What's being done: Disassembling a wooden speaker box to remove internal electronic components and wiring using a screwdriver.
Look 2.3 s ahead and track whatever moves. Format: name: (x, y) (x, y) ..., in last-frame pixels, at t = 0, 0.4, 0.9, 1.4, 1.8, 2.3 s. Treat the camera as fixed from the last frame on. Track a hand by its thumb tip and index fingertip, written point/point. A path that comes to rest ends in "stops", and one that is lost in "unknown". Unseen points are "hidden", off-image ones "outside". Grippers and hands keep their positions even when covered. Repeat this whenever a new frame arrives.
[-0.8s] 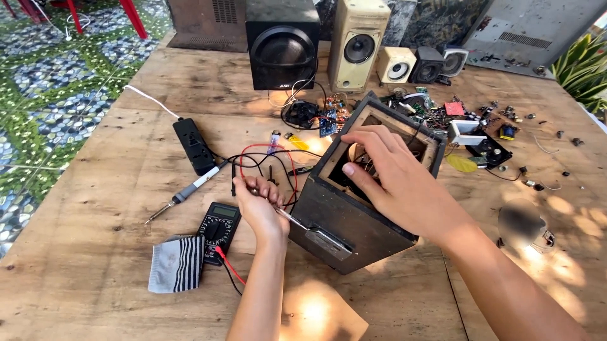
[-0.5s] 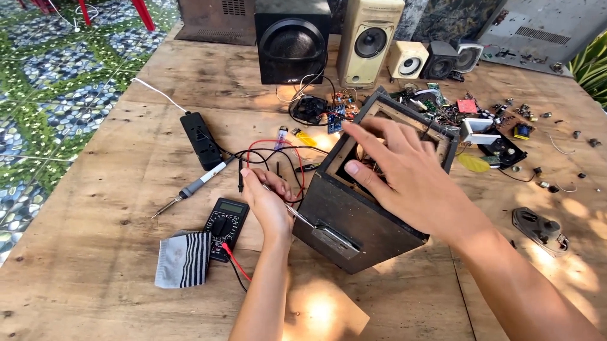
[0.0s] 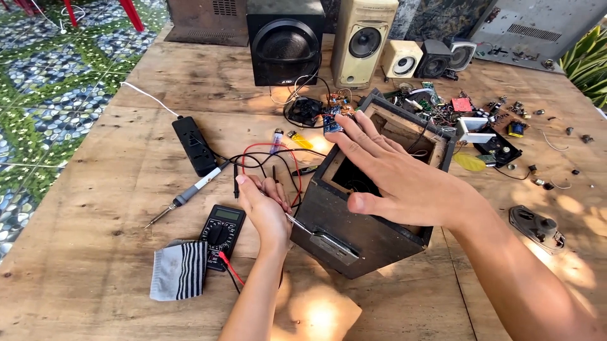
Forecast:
screwdriver with metal shaft: (287, 216) (287, 216) (289, 217) (290, 218) (290, 217) (274, 244)
open dark wooden speaker box: (371, 188) (368, 183) (371, 184) (373, 186) (376, 190) (385, 214)
left hand: (239, 177)/(263, 187) (243, 174)/(264, 188) (246, 168)/(266, 189) (246, 168)/(264, 190) (248, 168)/(266, 187) (245, 238)/(251, 239)
right hand: (342, 202)/(331, 130) (334, 188)/(325, 134) (336, 194)/(326, 136) (336, 195)/(325, 138) (339, 197)/(326, 138) (341, 219)/(327, 144)

